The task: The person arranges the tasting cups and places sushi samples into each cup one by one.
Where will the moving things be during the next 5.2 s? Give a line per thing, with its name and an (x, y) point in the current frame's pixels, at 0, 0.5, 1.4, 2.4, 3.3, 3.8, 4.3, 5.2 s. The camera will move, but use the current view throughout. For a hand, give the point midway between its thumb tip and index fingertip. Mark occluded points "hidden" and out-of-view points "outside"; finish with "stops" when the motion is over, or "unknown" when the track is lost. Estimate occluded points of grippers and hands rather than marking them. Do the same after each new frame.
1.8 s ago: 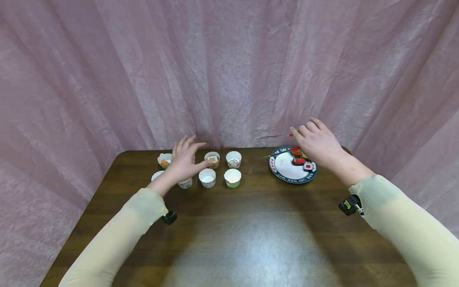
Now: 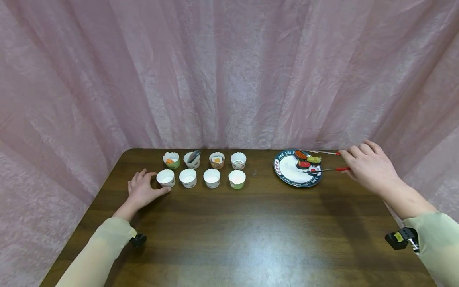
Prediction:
metal tongs with red handles: (337, 161) (347, 166) (345, 167) (342, 168) (343, 168) (339, 163) (322, 154) (261, 146)
white sushi roll with red center: (313, 171) (313, 171) (313, 171) (314, 170) (313, 169) (310, 163) (293, 157) (235, 153)
right hand: (339, 162) (350, 167) (348, 170) (347, 173) (348, 171) (346, 164) (329, 155) (268, 145)

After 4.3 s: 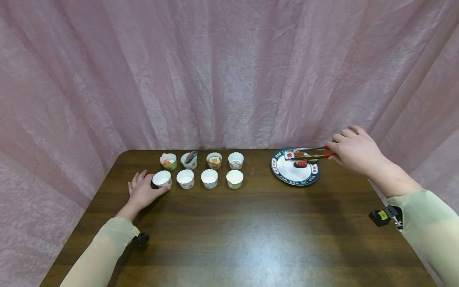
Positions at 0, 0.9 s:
metal tongs with red handles: (319, 152) (258, 145)
white sushi roll with red center: (290, 155) (232, 153)
right hand: (326, 154) (265, 144)

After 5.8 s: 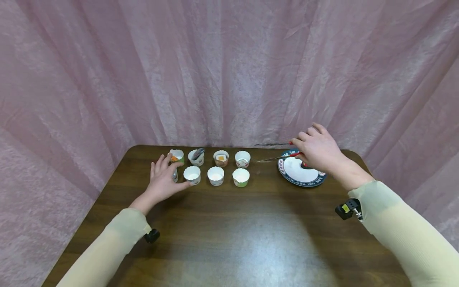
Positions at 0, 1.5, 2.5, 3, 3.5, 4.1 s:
metal tongs with red handles: (288, 150) (332, 158) (328, 159) (328, 159) (328, 159) (322, 152)
red-topped gunkan sushi: hidden (309, 165) (309, 164) (309, 164) (308, 165) (300, 158)
right hand: (291, 150) (342, 158) (337, 160) (337, 159) (337, 159) (331, 151)

